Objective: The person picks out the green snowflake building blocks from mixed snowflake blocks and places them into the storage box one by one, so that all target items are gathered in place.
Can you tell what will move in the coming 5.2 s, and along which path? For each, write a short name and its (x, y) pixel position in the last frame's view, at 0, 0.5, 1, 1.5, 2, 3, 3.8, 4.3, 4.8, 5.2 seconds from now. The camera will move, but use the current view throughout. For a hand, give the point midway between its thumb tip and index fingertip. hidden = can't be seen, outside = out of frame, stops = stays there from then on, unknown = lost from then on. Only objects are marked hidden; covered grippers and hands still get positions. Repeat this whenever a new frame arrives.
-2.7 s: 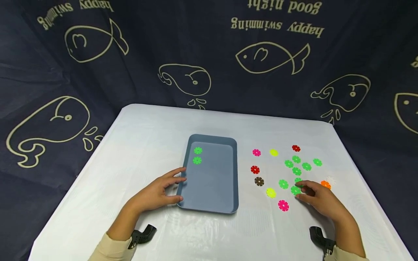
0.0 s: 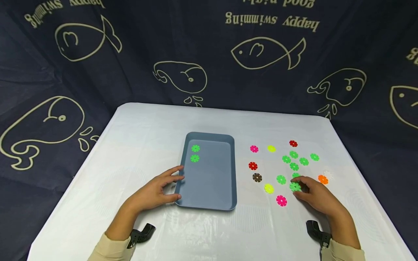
green snowflake block: (295, 187) (295, 187) (294, 185) (286, 181) (276, 172) (243, 158) (216, 155) (205, 156) (196, 159) (193, 163)
right hand: (293, 190) (293, 189) (293, 187) (286, 183) (275, 174) (242, 162) (215, 159) (203, 159) (194, 161) (191, 167)

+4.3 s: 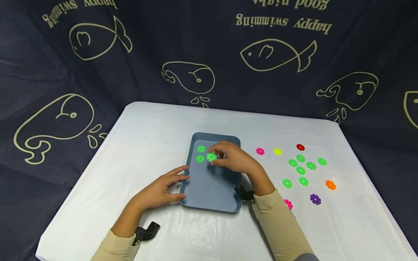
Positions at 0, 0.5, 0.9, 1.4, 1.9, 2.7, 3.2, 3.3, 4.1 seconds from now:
green snowflake block: (212, 157) (203, 160) (199, 164) (199, 168) stops
right hand: (210, 159) (200, 162) (198, 167) (197, 171) (197, 171) (198, 170) (200, 164) (200, 164) (231, 162)

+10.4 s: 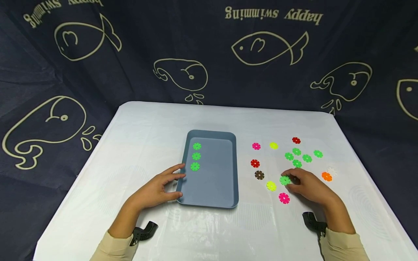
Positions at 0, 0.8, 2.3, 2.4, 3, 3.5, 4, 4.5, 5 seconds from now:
green snowflake block: (285, 181) (277, 172) (228, 155) (224, 155) (206, 158) (198, 163) (192, 172) (192, 178) (192, 178)
right hand: (285, 183) (279, 175) (228, 158) (224, 158) (205, 160) (196, 166) (192, 174) (192, 180) (192, 181)

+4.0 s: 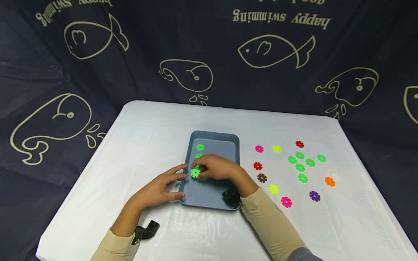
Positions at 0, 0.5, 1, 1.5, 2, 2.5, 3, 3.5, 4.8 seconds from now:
right hand: (195, 175) (195, 181) (195, 182) (196, 181) (196, 179) (205, 170) (222, 167) (252, 167) (305, 178)

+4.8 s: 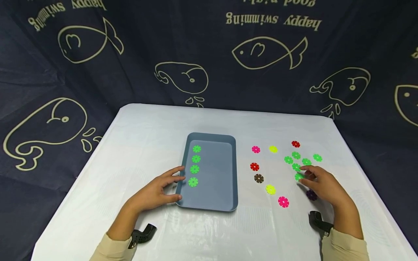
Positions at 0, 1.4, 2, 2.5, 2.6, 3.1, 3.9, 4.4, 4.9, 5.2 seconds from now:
green snowflake block: (299, 178) (300, 178) (300, 178) (300, 178) (300, 178) (299, 177) (298, 176) (293, 172) (280, 168) (273, 166)
right hand: (301, 178) (300, 181) (299, 181) (300, 182) (300, 181) (299, 181) (299, 179) (293, 175) (281, 170) (274, 169)

